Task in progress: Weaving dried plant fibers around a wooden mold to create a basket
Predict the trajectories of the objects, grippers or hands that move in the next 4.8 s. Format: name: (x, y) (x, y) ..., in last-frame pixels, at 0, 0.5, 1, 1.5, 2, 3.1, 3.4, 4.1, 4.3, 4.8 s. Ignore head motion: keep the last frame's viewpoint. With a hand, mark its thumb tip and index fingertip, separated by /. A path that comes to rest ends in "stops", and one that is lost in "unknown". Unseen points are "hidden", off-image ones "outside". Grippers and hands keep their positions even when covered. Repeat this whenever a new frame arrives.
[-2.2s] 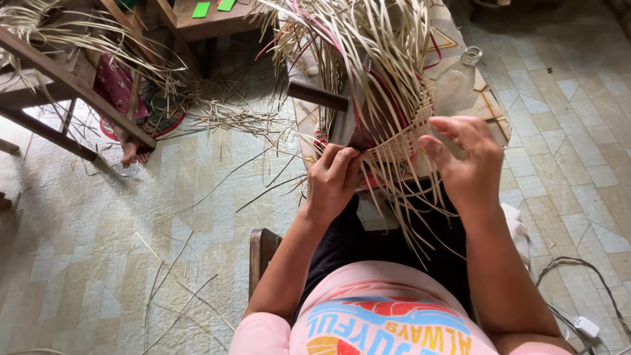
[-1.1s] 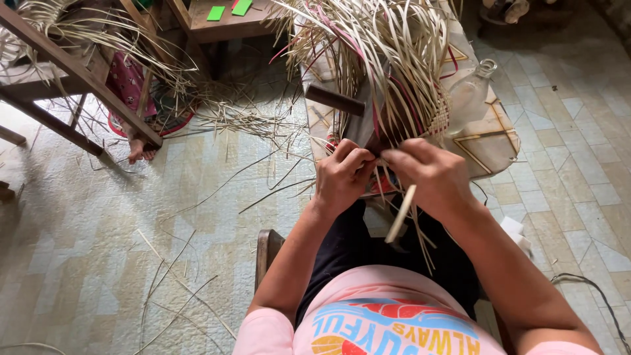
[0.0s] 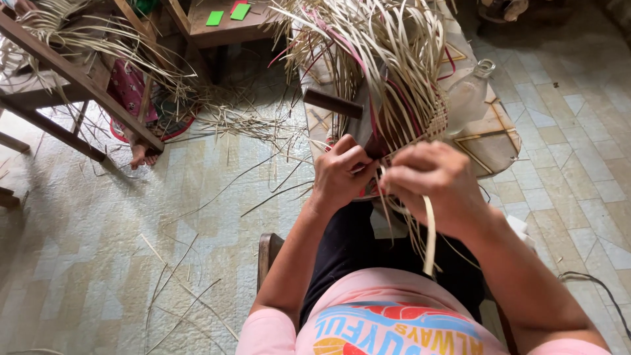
left hand: (376, 162)/(366, 163) (378, 165)/(367, 164) (375, 158)/(363, 163) (378, 159)/(367, 163) (379, 161)/(374, 161) (375, 158)/(373, 163) (377, 160)/(369, 129) (377, 160)/(360, 120) stops
right hand: (382, 177)/(384, 186) (398, 267)/(387, 249) (419, 212)/(390, 198) (390, 173)/(390, 163) (395, 192)/(391, 165) (415, 157)/(420, 148) (400, 149)/(391, 146) (383, 146)/(382, 140) (397, 190)/(394, 181) (414, 170)/(418, 164)

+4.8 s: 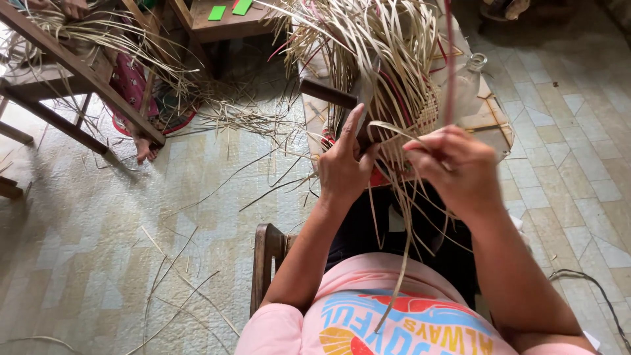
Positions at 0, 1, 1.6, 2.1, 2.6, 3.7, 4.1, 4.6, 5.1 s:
left hand: (375, 149)/(358, 108) (377, 146)/(370, 107) (385, 149)/(374, 105) (386, 141)/(359, 99) (383, 142)/(374, 79) (393, 144)/(372, 77) (391, 144)/(371, 81) (387, 139)/(400, 84) (386, 136)/(390, 72)
right hand: (406, 159)/(410, 154) (397, 148)/(403, 135) (384, 135)/(387, 130) (416, 149)/(424, 150) (394, 156)/(394, 157) (386, 122)/(390, 115) (397, 166)/(399, 156) (396, 154)/(420, 167) (398, 143)/(396, 140)

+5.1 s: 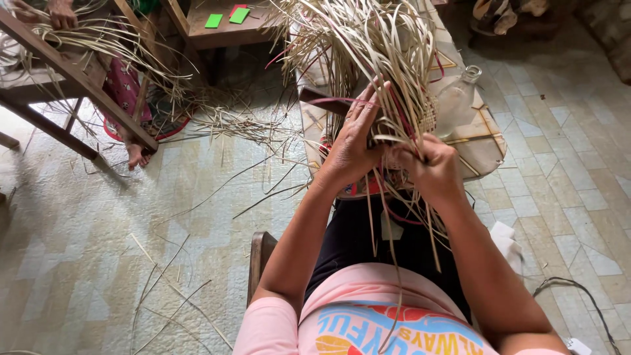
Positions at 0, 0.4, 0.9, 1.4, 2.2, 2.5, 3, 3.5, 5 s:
left hand: (385, 147)/(390, 84) (387, 150)/(388, 88) (391, 148)/(388, 88) (394, 150)/(393, 87) (398, 150)/(398, 84) (400, 149)/(396, 83) (396, 143)/(400, 91) stops
right hand: (397, 153)/(395, 150) (411, 134)/(416, 132) (392, 131)/(398, 126) (402, 178)/(400, 163) (401, 155)/(418, 177) (405, 153)/(407, 158) (427, 134)/(432, 132) (404, 122)/(408, 113) (432, 127)/(430, 124)

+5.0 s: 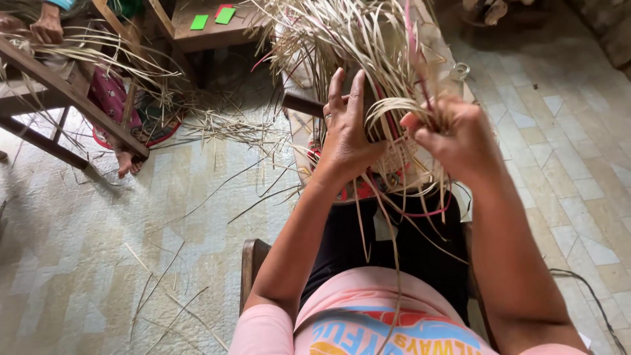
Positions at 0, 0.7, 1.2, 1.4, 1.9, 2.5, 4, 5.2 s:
left hand: (382, 147)/(367, 75) (386, 139)/(356, 68) (386, 146)/(356, 72) (393, 143)/(355, 75) (390, 144)/(387, 80) (389, 137)/(389, 86) (392, 134)/(385, 58) (397, 138)/(404, 68)
right hand: (416, 131)/(414, 128) (394, 136)/(397, 132) (404, 157)/(409, 150) (412, 157)/(423, 149) (400, 161)/(415, 173) (400, 129)/(407, 140) (412, 153)/(414, 151) (407, 121)/(406, 116)

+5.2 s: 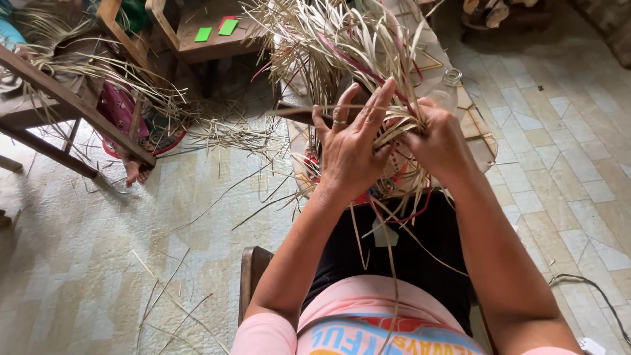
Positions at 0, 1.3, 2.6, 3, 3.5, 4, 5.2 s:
left hand: (389, 148)/(388, 82) (383, 129)/(400, 94) (352, 186)/(342, 176) (342, 177)/(336, 179) (349, 173)/(333, 180) (380, 187)/(387, 174) (393, 144)/(391, 134)
right hand: (397, 132)/(396, 127) (379, 234)/(364, 195) (394, 150)/(414, 120) (383, 146)/(420, 110) (392, 142)/(409, 122) (390, 135)/(396, 131) (406, 147)/(399, 133)

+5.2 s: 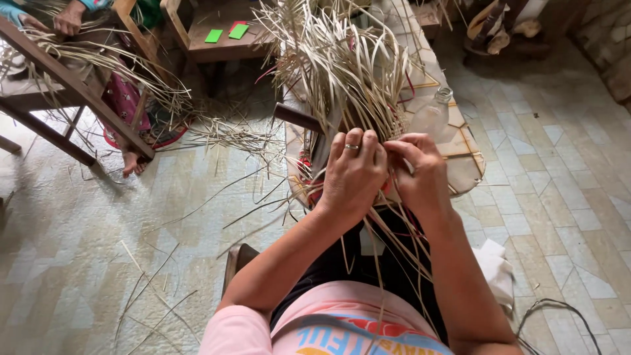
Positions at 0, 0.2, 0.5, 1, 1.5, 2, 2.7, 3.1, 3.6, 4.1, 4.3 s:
partly woven fiber basket on wooden mold: (355, 130) (356, 128) (354, 131) (353, 137) (347, 138) (340, 132) (344, 131) (340, 135) (348, 135) stops
left hand: (378, 152)/(376, 142) (380, 146)/(372, 145) (379, 151)/(376, 150) (299, 134)/(296, 138) (333, 132)/(330, 132) (363, 143)/(370, 141) (232, 75)/(209, 59) (365, 147)/(373, 145) (240, 59)/(238, 66) (375, 158)/(369, 155) (376, 157)/(375, 155)
right hand: (392, 157)/(386, 144) (388, 153)/(381, 143) (384, 156)/(378, 145) (381, 153)/(378, 151) (372, 150)/(371, 147) (376, 151)/(376, 151) (381, 155)/(372, 149) (386, 156)/(381, 149) (381, 152)/(378, 149) (384, 150)/(377, 144) (386, 149)/(380, 145)

